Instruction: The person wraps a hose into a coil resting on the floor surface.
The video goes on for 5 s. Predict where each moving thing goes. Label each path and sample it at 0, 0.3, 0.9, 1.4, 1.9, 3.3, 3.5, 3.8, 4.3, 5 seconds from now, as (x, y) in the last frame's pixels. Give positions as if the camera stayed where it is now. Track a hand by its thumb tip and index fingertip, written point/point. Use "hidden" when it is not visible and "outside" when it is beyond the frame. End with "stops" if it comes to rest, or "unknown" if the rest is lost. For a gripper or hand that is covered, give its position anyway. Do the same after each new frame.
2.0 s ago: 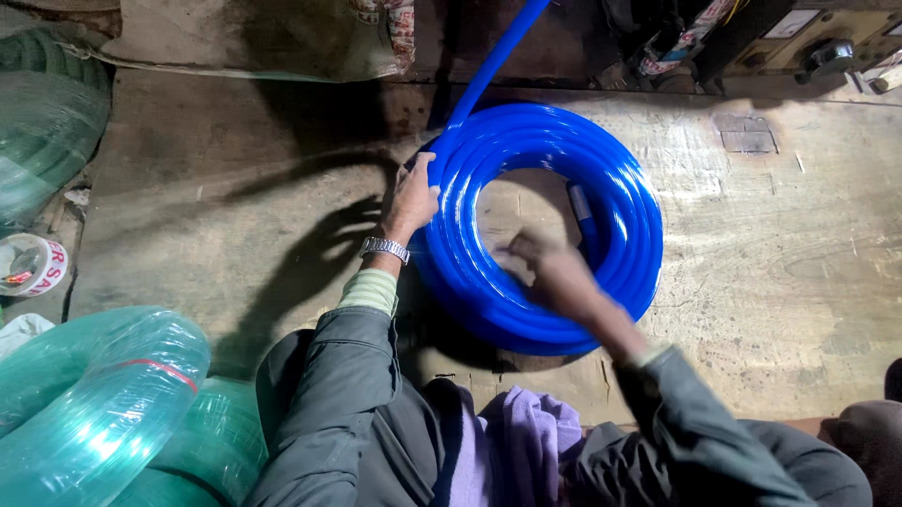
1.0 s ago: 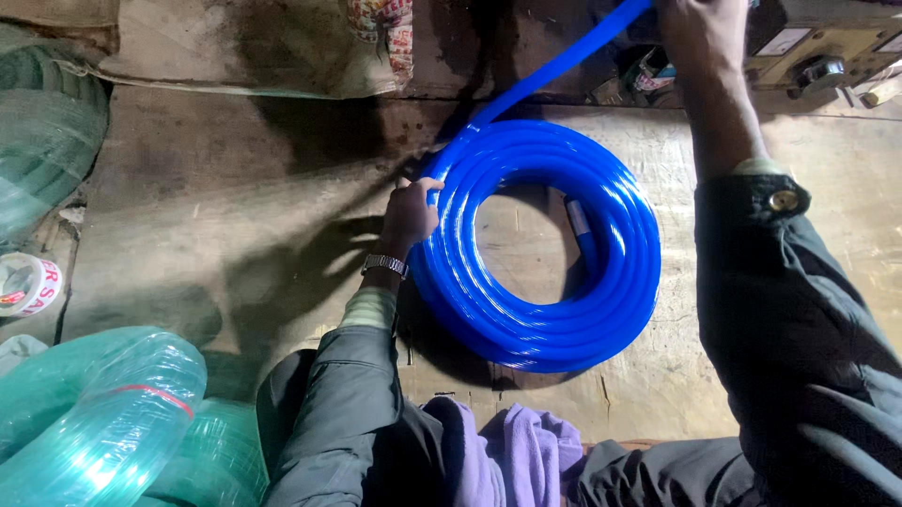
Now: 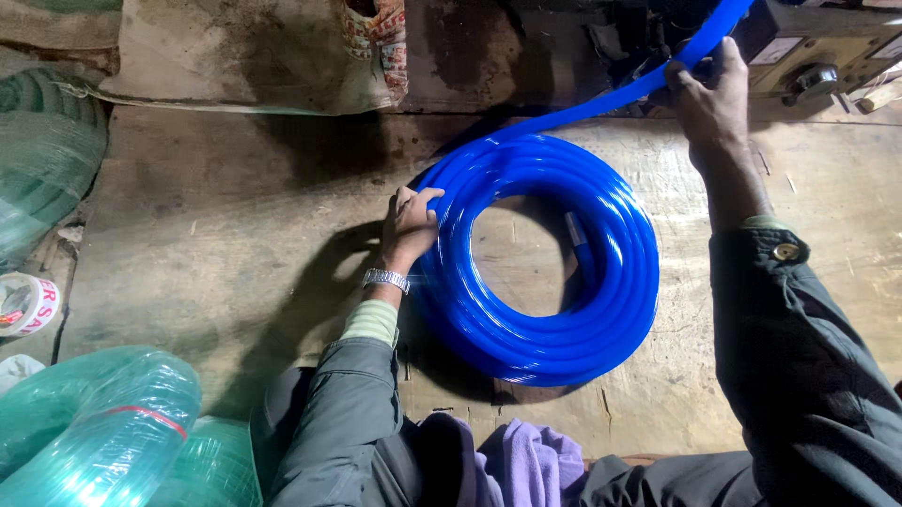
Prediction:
blue hose: (533, 173) (531, 175) (536, 175) (541, 175) (542, 175) (542, 177) (545, 178) (546, 178) (544, 182) (556, 190)
left hand: (427, 216)/(442, 192) (429, 210)/(445, 191) (425, 211)/(443, 190) (428, 212)/(444, 191) (430, 210)/(444, 190) (430, 212)/(443, 191) (430, 213)/(444, 192) (426, 212)/(441, 195) (415, 219)/(421, 206) (434, 268)/(414, 237)
right hand: (670, 69)/(686, 55) (689, 80)/(697, 67) (667, 103)/(670, 77) (656, 130)/(673, 102) (666, 122)/(680, 112) (670, 168)/(674, 161) (662, 176)/(671, 170) (668, 188)/(677, 183) (681, 200)/(694, 198) (732, 244)/(743, 230)

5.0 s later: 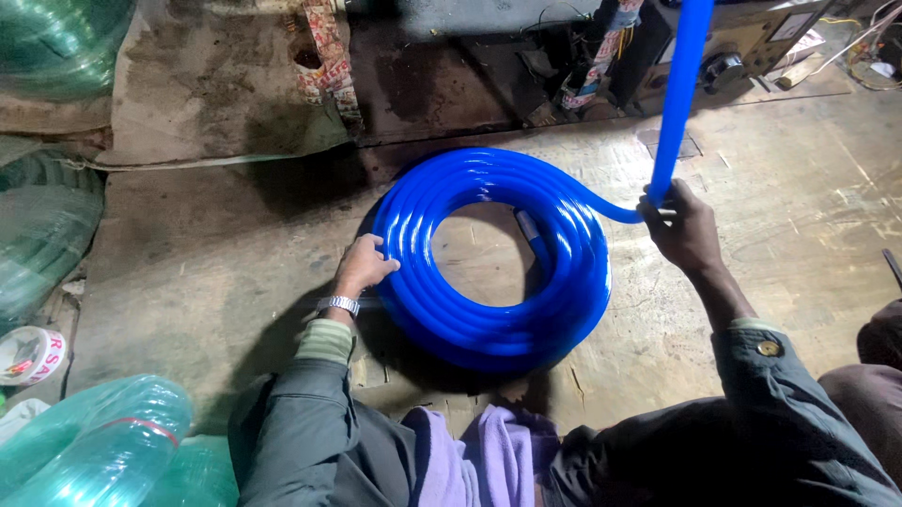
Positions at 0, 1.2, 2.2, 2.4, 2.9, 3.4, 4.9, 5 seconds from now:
blue hose: (490, 182) (498, 187) (546, 189) (545, 187) (539, 185) (536, 187) (521, 185) (521, 186)
left hand: (400, 267)/(381, 243) (390, 257)/(389, 245) (625, 83)/(586, 59) (586, 123)/(572, 111) (576, 211)/(570, 180) (561, 262)/(563, 226) (509, 305)/(537, 294) (509, 306)/(534, 301)
right hand: (643, 202)/(648, 189) (615, 264)/(631, 248) (595, 287)/(588, 264) (611, 279)/(591, 262) (602, 256)/(616, 257) (612, 260)/(620, 250) (602, 299)/(618, 262) (602, 303)/(617, 267)

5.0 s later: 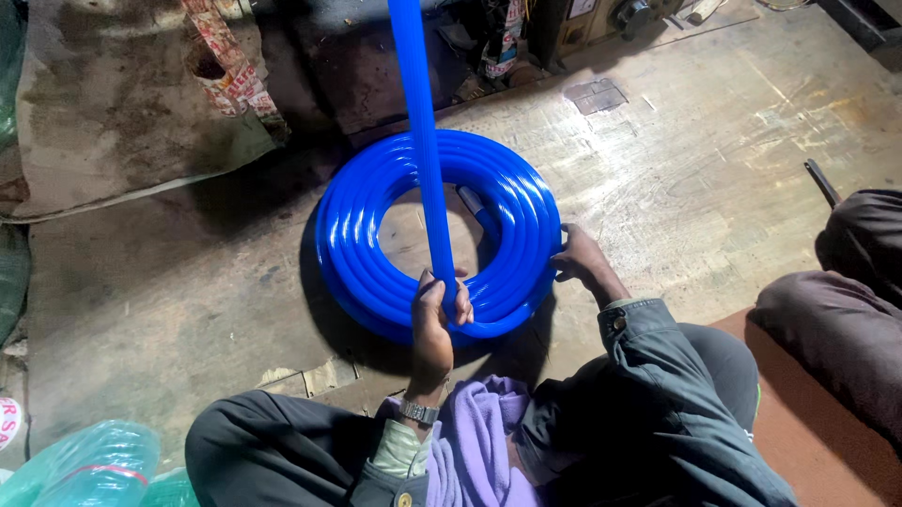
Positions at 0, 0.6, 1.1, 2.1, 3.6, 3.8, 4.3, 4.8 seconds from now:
blue hose: (443, 165) (439, 166) (434, 166) (433, 164) (419, 167) (418, 164) (416, 170) (416, 171)
left hand: (441, 283)/(466, 274) (450, 280)/(455, 306) (436, 278)/(442, 310) (414, 285)/(417, 302) (323, 254)/(301, 269) (321, 252)/(303, 274) (329, 250)/(308, 257) (328, 260)/(299, 252)
right hand: (548, 263)/(557, 226) (550, 266)/(574, 237) (545, 270)/(561, 242) (533, 272)/(561, 249) (490, 341)/(483, 323) (490, 340)/(484, 324) (466, 343)/(463, 338) (458, 351)/(454, 343)

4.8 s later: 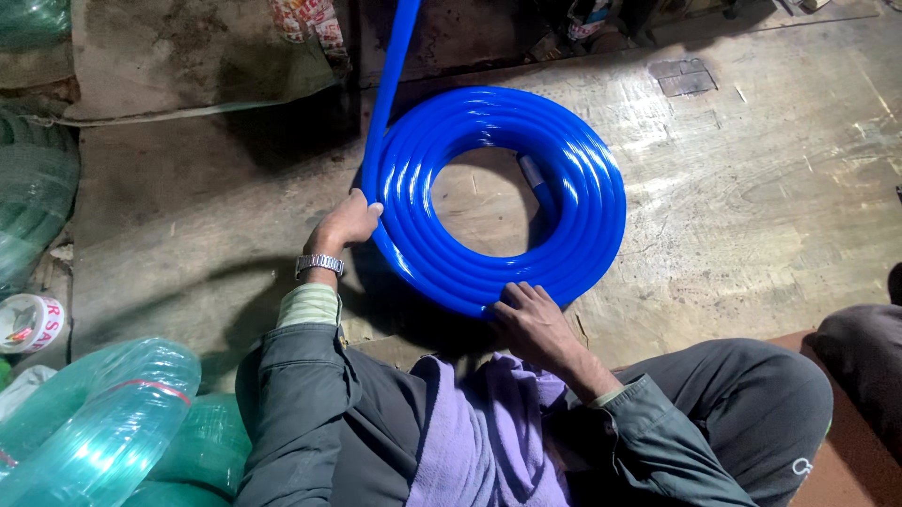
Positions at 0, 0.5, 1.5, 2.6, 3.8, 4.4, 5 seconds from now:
left hand: (382, 209)/(351, 197) (388, 206)/(358, 185) (381, 206)/(356, 191) (365, 180)/(356, 160) (371, 182)/(381, 152) (367, 182)/(380, 150) (372, 175)/(379, 148)
right hand: (502, 324)/(500, 316) (468, 318)/(468, 318) (456, 311)/(451, 304) (438, 262)/(434, 244) outside outside (553, 25)/(566, 6)

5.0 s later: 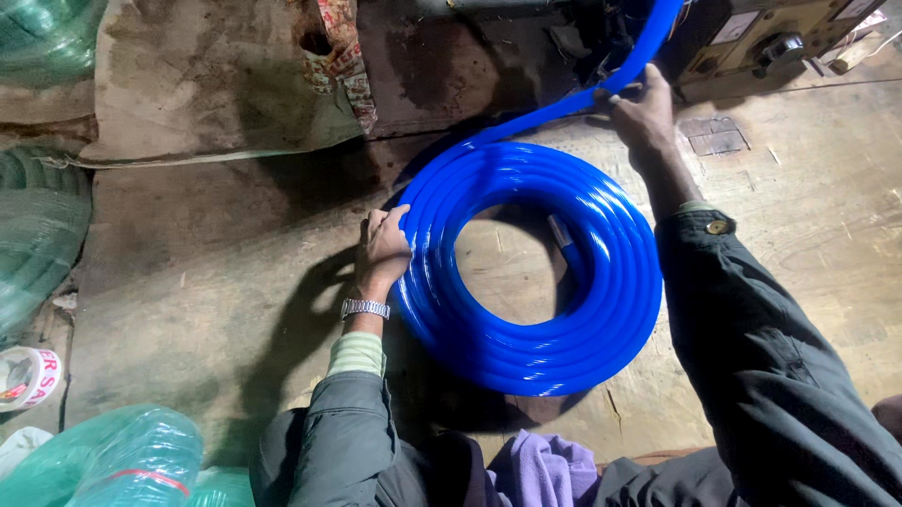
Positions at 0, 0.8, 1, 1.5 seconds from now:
right hand: (598, 94)/(611, 76) (605, 122)/(616, 95) (600, 133)/(611, 106) (598, 137)/(606, 117)

